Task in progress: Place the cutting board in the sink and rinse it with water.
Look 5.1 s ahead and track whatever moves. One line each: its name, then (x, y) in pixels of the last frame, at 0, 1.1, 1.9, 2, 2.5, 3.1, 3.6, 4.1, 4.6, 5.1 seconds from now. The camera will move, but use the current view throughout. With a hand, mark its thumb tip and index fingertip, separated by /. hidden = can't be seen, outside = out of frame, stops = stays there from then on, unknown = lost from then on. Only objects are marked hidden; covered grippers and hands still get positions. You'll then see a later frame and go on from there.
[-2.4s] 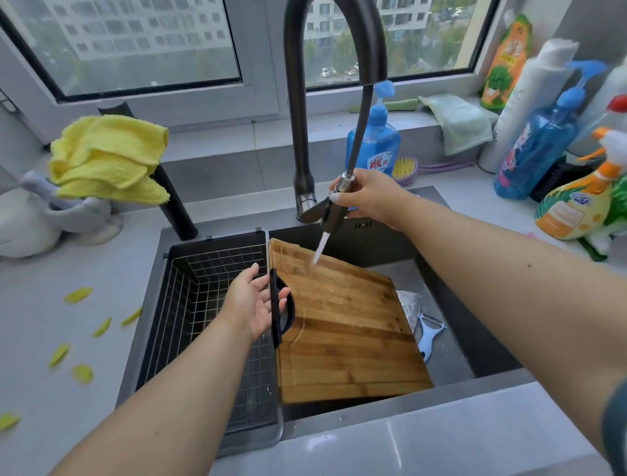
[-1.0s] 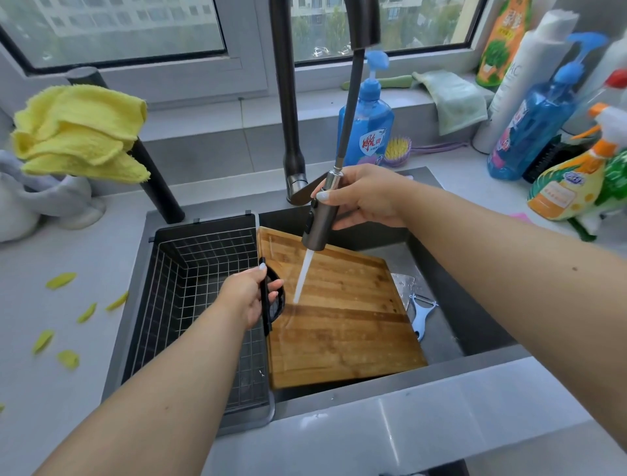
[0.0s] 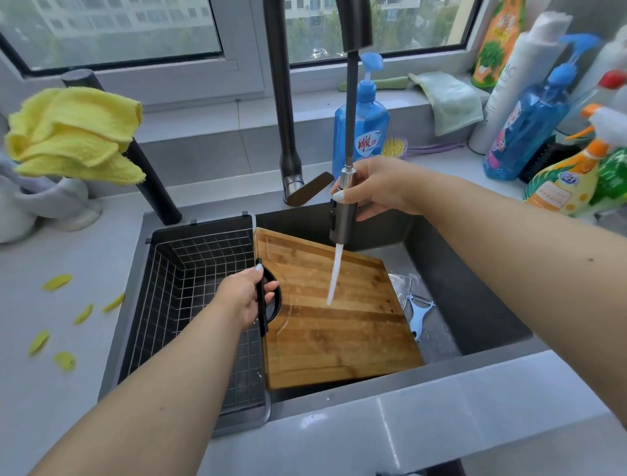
wooden cutting board with black handle: (333, 314) (334, 314) (332, 314) (332, 314) (333, 313) (333, 313) (332, 313) (332, 314) (334, 314) (351, 300)
dark pull-out faucet spray head: (344, 211) (348, 197) (375, 201) (375, 206) (373, 205) (312, 200) (334, 194) (319, 214) (354, 216) (344, 201)
left hand: (261, 268)/(270, 267) (260, 268)/(271, 267) (260, 268)/(269, 267) (260, 268)/(269, 267) (261, 269)/(270, 269) (261, 269)/(270, 268) (261, 269)/(271, 268) (262, 268)/(272, 267) (263, 264)/(271, 271) (313, 272)/(305, 243)
right hand: (334, 199)/(334, 191) (335, 187)/(340, 180) (355, 190)/(363, 183) (354, 193)/(362, 187) (352, 194)/(360, 188) (304, 186)/(306, 180) (321, 181)/(327, 177) (308, 199)/(312, 193) (337, 202)/(341, 197) (331, 198)/(341, 177)

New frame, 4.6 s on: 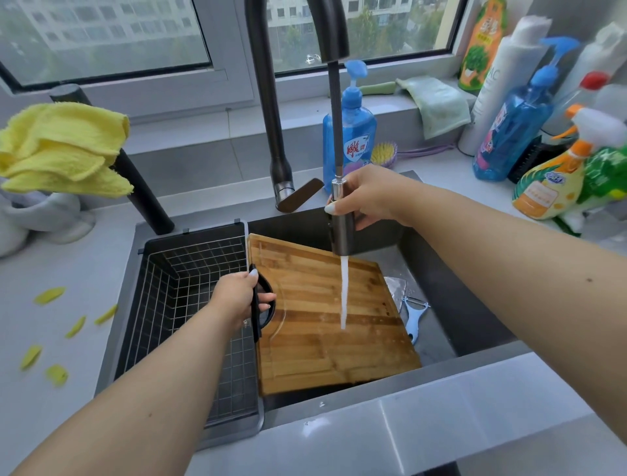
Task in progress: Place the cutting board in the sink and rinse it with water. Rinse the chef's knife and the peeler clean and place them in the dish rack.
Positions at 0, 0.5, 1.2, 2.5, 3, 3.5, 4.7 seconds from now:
wooden cutting board with black handle: (327, 319) (337, 308) (309, 289) (153, 294) (137, 315) (160, 327) (128, 335)
dark pull-out faucet spray head: (342, 222) (333, 207) (337, 100) (342, 108) stops
white-handled cleaver with rounded blade: (395, 292) (395, 292) (395, 292) (395, 292) (395, 292) (395, 292) (374, 314)
left hand: (255, 271)/(264, 278) (303, 278)/(295, 249) (269, 244)/(273, 216) outside outside (24, 302)/(31, 312) (352, 342)/(349, 340)
right hand: (324, 208)/(329, 203) (318, 205)/(328, 184) (316, 74)/(348, 35) (248, 281)/(260, 281) (254, 292)/(257, 289) (249, 292)/(249, 304) (397, 300)/(387, 315)

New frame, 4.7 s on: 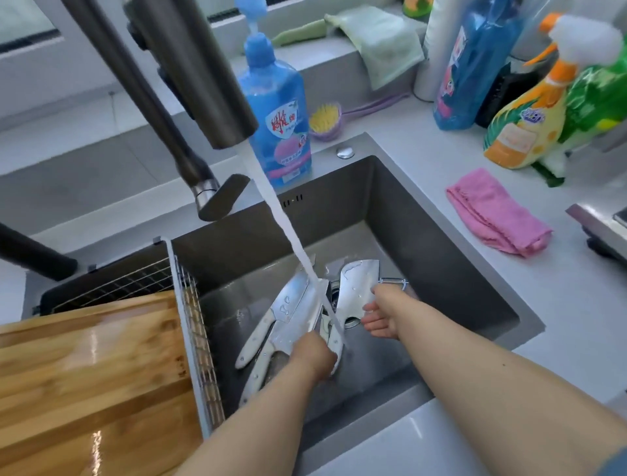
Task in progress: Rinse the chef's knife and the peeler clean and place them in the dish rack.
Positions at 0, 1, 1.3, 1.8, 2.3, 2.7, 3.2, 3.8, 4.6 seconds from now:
dark pull-out faucet spray head: (201, 78) (201, 78) (188, 74) (223, 172) (241, 229) (242, 228) (250, 220) (244, 232) (247, 237)
white-handled cleaver with rounded blade: (353, 296) (337, 309) (321, 316) (308, 318) (304, 311) (303, 311) (315, 317) (305, 318) (306, 315)
left hand: (328, 352)/(325, 348) (321, 347)/(308, 344) (296, 367)/(279, 366) (281, 377)/(262, 369) (277, 376)/(260, 370) (279, 372)/(262, 368) (289, 374)/(293, 379) (281, 367)/(300, 386) (279, 365)/(300, 383)
right hand: (371, 293)/(363, 312) (332, 126)/(306, 153) (123, 22)/(155, 28) (177, 156)/(199, 135) (207, 224)/(225, 199) (209, 226)/(227, 198) (219, 222)/(235, 191) (214, 233)/(229, 202) (217, 239)/(231, 211)

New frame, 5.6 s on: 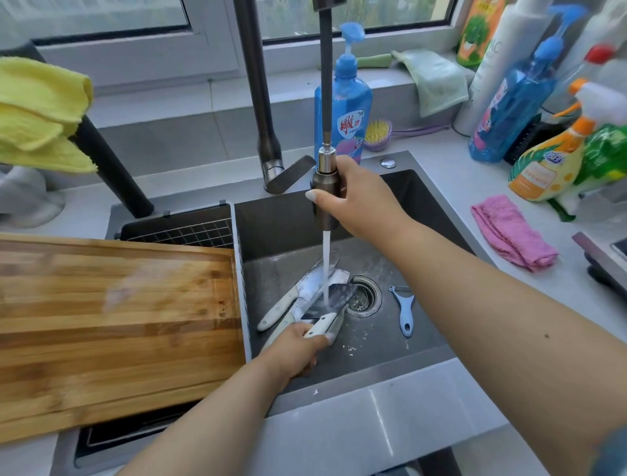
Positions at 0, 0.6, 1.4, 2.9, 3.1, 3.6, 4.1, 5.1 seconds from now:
dark pull-out faucet spray head: (326, 196) (323, 194) (322, 185) (315, 187) (314, 188) (312, 187) (314, 187) (330, 180)
white-handled cleaver with rounded blade: (329, 304) (315, 299) (321, 295) (278, 268) (280, 267) (174, 281) (217, 292) (218, 295)
white-handled cleaver with rectangular blade: (306, 302) (306, 302) (306, 302) (306, 302) (306, 302) (306, 302) (306, 302) (323, 292)
left hand: (330, 337)/(324, 341) (311, 322)/(314, 330) (315, 317)/(314, 323) (280, 283)/(274, 290) (270, 289)/(265, 294) (154, 332)/(161, 332) (209, 337)/(211, 342) (290, 320)/(285, 318)
right hand: (309, 190)/(322, 174) (305, 187)/(316, 170) (304, 178)/(318, 162) (297, 183)/(309, 162) (296, 183)/(310, 162) (294, 183)/(309, 165) (296, 183)/(309, 166) (316, 180)/(321, 159)

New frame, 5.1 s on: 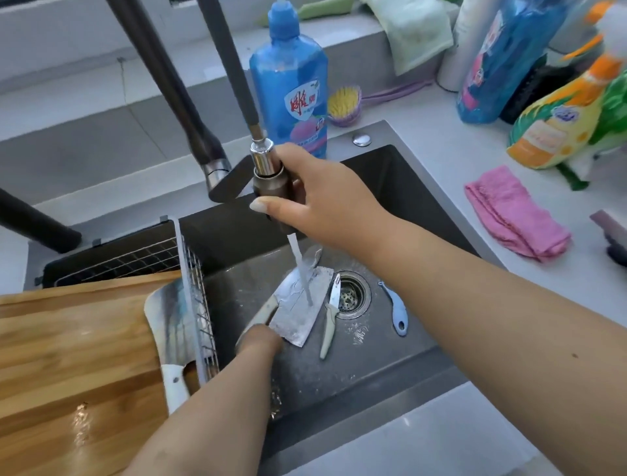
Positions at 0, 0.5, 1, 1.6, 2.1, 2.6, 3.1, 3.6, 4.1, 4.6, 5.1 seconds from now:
dark pull-out faucet spray head: (275, 193) (275, 192) (273, 214) (274, 186) (262, 206) (260, 204) (278, 207) (262, 213) (286, 188) (266, 210) (281, 193)
white-handled cleaver with rectangular blade: (299, 312) (306, 313) (301, 333) (277, 331) (274, 331) (275, 337) (266, 323) (277, 331) (274, 340) (270, 343) (276, 348)
left hand: (270, 338)/(266, 334) (292, 342)/(272, 349) (286, 359)/(284, 356) (280, 332)/(266, 343) (274, 328)/(261, 344) (275, 332)/(268, 353) (266, 326)/(266, 332) (280, 344)/(275, 313) (275, 355)/(275, 322) stops
right hand: (254, 200)/(259, 165) (254, 198)/(260, 165) (247, 216)/(259, 183) (252, 189)/(265, 156) (235, 208)/(253, 181) (233, 206)/(249, 180) (251, 206)/(264, 173) (234, 213)/(249, 183) (261, 192)/(273, 161) (238, 212)/(251, 182) (255, 197)/(269, 167)

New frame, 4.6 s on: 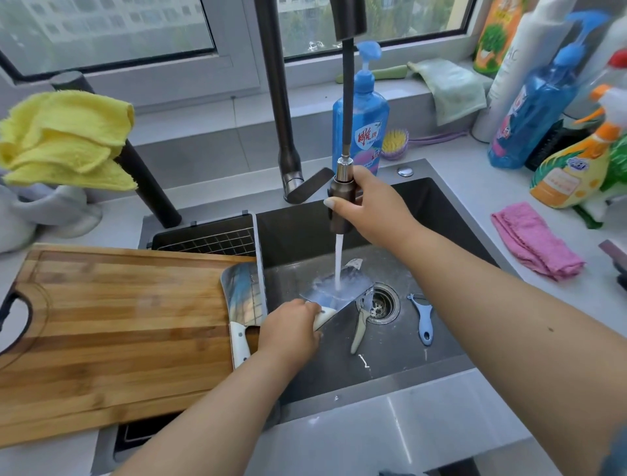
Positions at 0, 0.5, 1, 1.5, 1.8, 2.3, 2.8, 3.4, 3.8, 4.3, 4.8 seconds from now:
dark pull-out faucet spray head: (342, 201) (354, 191) (334, 206) (340, 204) (350, 196) (333, 207) (336, 201) (345, 194) (340, 196) stops
white-handled cleaver with rectangular blade: (337, 291) (342, 293) (341, 290) (340, 287) (342, 287) (329, 283) (335, 290) (326, 290) (315, 284) (302, 273) (294, 271)
left hand: (324, 322)/(322, 301) (327, 323)/(325, 300) (326, 317)/(323, 295) (325, 313)/(321, 293) (327, 313)/(321, 299) (316, 295)/(315, 310) (318, 304)/(319, 316) (315, 307)/(314, 318) (305, 304)/(301, 313) (300, 305)/(293, 307) (298, 307)/(290, 307)
right hand: (325, 199)/(334, 181) (337, 190)/(347, 174) (317, 203)/(328, 187) (322, 201)/(333, 186) (332, 195)/(343, 178) (316, 201)/(326, 181) (319, 197)/(331, 180) (327, 191)/(340, 174) (324, 192)/(336, 175) stops

